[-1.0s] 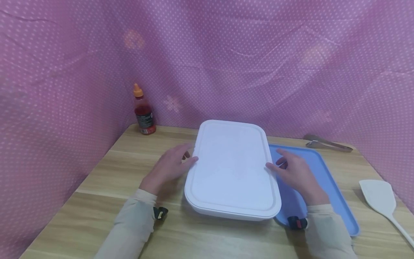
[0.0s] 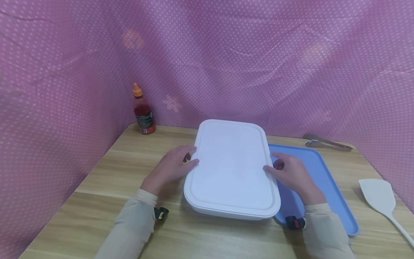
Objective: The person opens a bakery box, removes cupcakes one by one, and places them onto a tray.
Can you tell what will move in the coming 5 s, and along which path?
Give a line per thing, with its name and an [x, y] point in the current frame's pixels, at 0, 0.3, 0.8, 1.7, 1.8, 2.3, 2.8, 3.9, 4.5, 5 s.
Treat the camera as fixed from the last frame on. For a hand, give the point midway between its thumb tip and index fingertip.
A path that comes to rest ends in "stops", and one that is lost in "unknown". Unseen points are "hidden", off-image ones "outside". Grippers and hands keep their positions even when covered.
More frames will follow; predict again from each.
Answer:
white rectangular box lid: [232, 165] [232, 165] [231, 165] [230, 165] [230, 165] [229, 162] [226, 161] [180, 165] [162, 171] [150, 174]
left hand: [195, 153] [195, 154] [194, 154] [192, 154] [192, 154] [190, 151] [185, 150] [136, 157] [117, 165] [104, 169]
right hand: [265, 160] [264, 160] [265, 161] [264, 159] [264, 159] [263, 158] [261, 157] [216, 162] [198, 164] [185, 167]

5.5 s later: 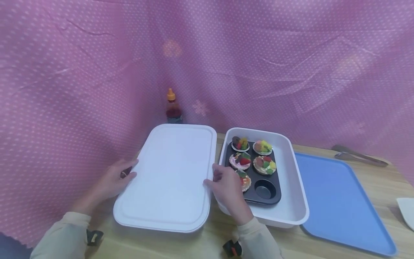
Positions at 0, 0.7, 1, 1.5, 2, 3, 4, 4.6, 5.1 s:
white rectangular box lid: [173, 174] [165, 174] [163, 175] [159, 179] [162, 183] [168, 182] [173, 178] stops
left hand: [134, 166] [128, 167] [126, 167] [123, 170] [129, 172] [139, 171] [146, 165] [180, 166] [208, 164]
right hand: [205, 173] [197, 179] [195, 182] [190, 185] [193, 187] [196, 187] [188, 182] [198, 173] [228, 167]

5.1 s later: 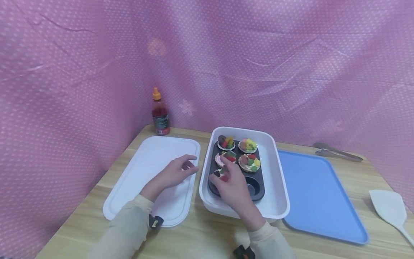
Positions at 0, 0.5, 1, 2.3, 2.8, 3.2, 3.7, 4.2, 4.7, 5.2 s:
left hand: [194, 163] [206, 160] [206, 163] stops
right hand: [213, 165] [225, 167] [223, 170] unknown

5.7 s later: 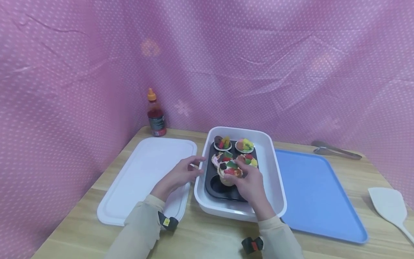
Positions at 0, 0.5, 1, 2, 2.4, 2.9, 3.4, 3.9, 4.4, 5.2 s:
cream cupcake with strawberry and dark berry: [230, 172] [231, 172] [231, 172] [263, 156] [291, 143] [289, 141] [288, 148] [286, 153] stops
right hand: [227, 167] [228, 166] [229, 165] [261, 150] [290, 138] [288, 136] [285, 143] [284, 148] [287, 146] [272, 131]

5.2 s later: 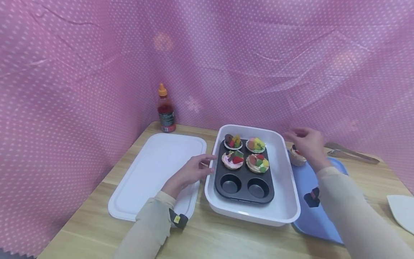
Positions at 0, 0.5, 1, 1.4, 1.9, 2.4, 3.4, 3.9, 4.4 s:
right hand: [286, 131] [266, 135] [258, 141] [254, 143] [252, 150] [251, 153] [251, 157] stops

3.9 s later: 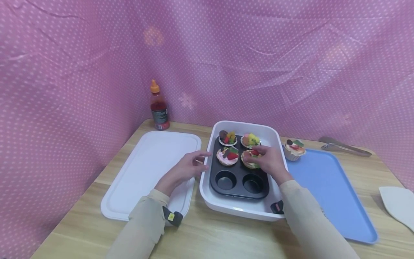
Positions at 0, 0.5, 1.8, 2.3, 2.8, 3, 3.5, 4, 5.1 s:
yellow cupcake with mixed fruit and green leaf: [252, 159] [252, 159] [250, 159] [250, 159] [250, 159] [251, 159] [250, 159] [250, 157] [258, 145]
right hand: [246, 153] [246, 154] [245, 155] [244, 156] [244, 153] [244, 153] [246, 152] [247, 150] [255, 136]

